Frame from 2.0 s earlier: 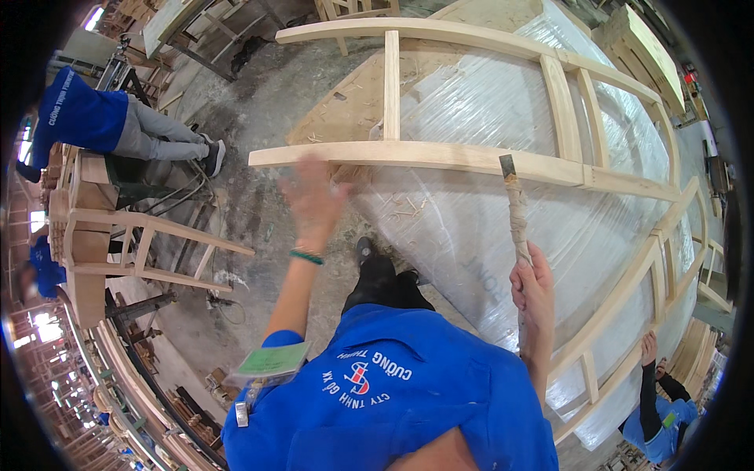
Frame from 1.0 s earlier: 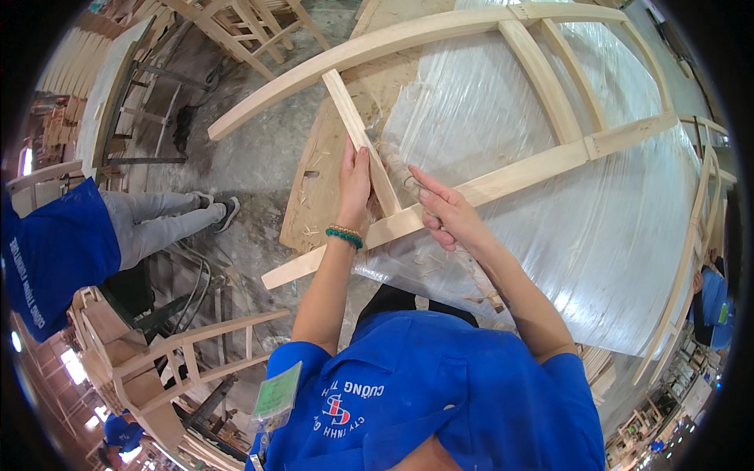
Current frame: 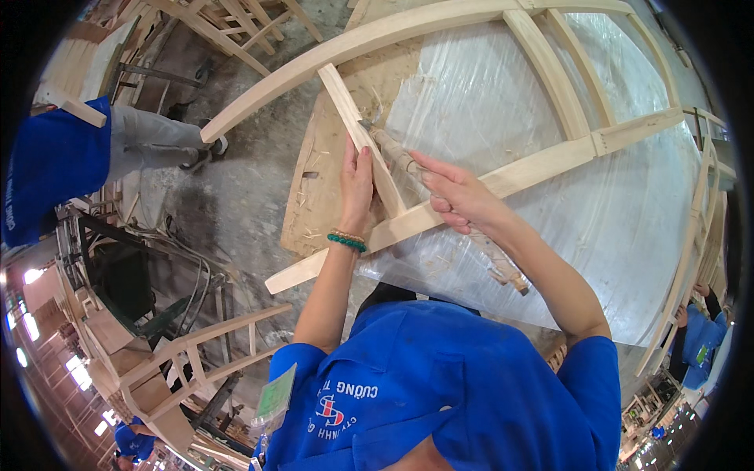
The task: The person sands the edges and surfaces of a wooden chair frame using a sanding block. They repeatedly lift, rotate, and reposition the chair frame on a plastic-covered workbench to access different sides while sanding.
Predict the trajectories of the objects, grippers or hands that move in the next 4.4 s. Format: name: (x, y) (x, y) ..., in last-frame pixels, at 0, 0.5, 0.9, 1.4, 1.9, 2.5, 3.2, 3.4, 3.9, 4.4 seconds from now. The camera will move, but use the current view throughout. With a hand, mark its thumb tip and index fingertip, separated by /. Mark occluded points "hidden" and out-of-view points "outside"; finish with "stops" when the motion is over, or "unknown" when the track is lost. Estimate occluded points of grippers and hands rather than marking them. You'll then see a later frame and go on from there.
light wooden chair back frame: (549, 73) (552, 77) (558, 82) (555, 83) (559, 85) (560, 91) (518, 114) (513, 108) (502, 102) (495, 99)
long scraper with tape-wrapped handle: (445, 206) (431, 205) (440, 209) (429, 204) (453, 212) (561, 281) (543, 221) (542, 201) (533, 193) (533, 185)
left hand: (368, 147)/(356, 127) (365, 145)/(350, 127) (362, 143)/(352, 121) (363, 144)/(354, 124) (357, 142)/(354, 128) (394, 198)/(382, 196) (306, 122)/(292, 126) (306, 123)/(293, 124) stops
right hand: (426, 178)/(413, 156) (411, 173)/(401, 152) (415, 170)/(404, 145) (408, 169)/(397, 146) (437, 180)/(430, 150) (563, 283)/(566, 261) (541, 228)/(515, 216) (541, 209)/(515, 204) (535, 207)/(503, 204) (543, 195)/(508, 197)

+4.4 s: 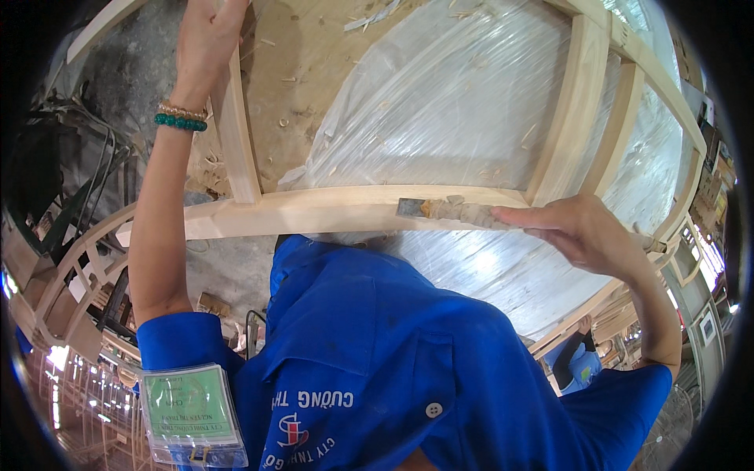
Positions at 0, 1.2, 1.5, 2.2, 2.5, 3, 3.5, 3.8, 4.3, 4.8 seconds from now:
light wooden chair back frame: (575, 108) (581, 124) (581, 123) (581, 114) (583, 116) (583, 115) (580, 129) (599, 148) (635, 230) (621, 308)
long scraper with tape-wrapped handle: (536, 221) (532, 222) (539, 227) (522, 220) (491, 218) (510, 212) (491, 265) (505, 274) (481, 355) (467, 397)
left hand: outside outside outside outside outside outside outside outside (589, 135)/(564, 79) (474, 342)/(477, 333)
right hand: (538, 234)/(500, 215) (536, 231)/(505, 210) (539, 234)/(502, 214) (519, 232)/(489, 214) (486, 229)/(452, 210) (501, 220)/(470, 206) (484, 276)/(480, 273) (502, 292)/(494, 287) (473, 369)/(472, 362) (455, 401)/(457, 393)

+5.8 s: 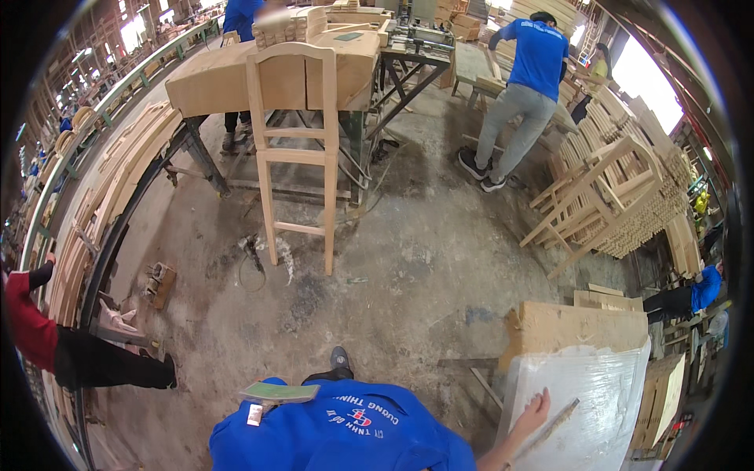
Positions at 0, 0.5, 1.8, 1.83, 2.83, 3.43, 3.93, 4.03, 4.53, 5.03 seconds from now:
light wooden chair back frame: (296, 155) (296, 155) (280, 152) (276, 152) (334, 144) (342, 171) (334, 196) (339, 203) (420, 249) (499, 323)
left hand: (277, 384)/(274, 388) (305, 262)/(308, 266) (222, 179)/(227, 182) (220, 174)/(224, 177) (272, 121)/(283, 115) (268, 130)/(283, 127) (281, 138)/(303, 131) (284, 139)/(309, 129) (320, 52)/(364, 56) (477, 128)/(491, 144)
right hand: (538, 400)/(545, 390) (436, 252)/(437, 243) (284, 61)/(295, 51) (282, 61)/(293, 51) (377, 69)/(389, 75) (386, 227)/(379, 232) (354, 204)/(338, 195) (359, 209)/(343, 200) (440, 258)/(439, 253) (525, 319)/(518, 326)

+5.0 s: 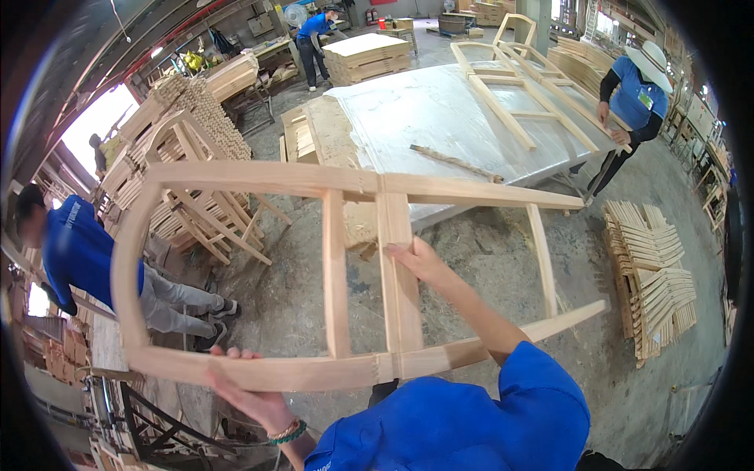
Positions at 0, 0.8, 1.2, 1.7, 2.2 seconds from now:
light wooden chair back frame: (398, 273) (382, 193) (372, 158) stops
left hand: (205, 377)/(212, 352) (265, 172)/(277, 178) (312, 144)/(322, 161) (265, 201)/(278, 199) (214, 239)/(225, 244)
right hand: (384, 247)/(386, 250) (388, 175)/(387, 187) (353, 112)/(358, 115) (245, 192)/(244, 187) (295, 211)/(302, 209)

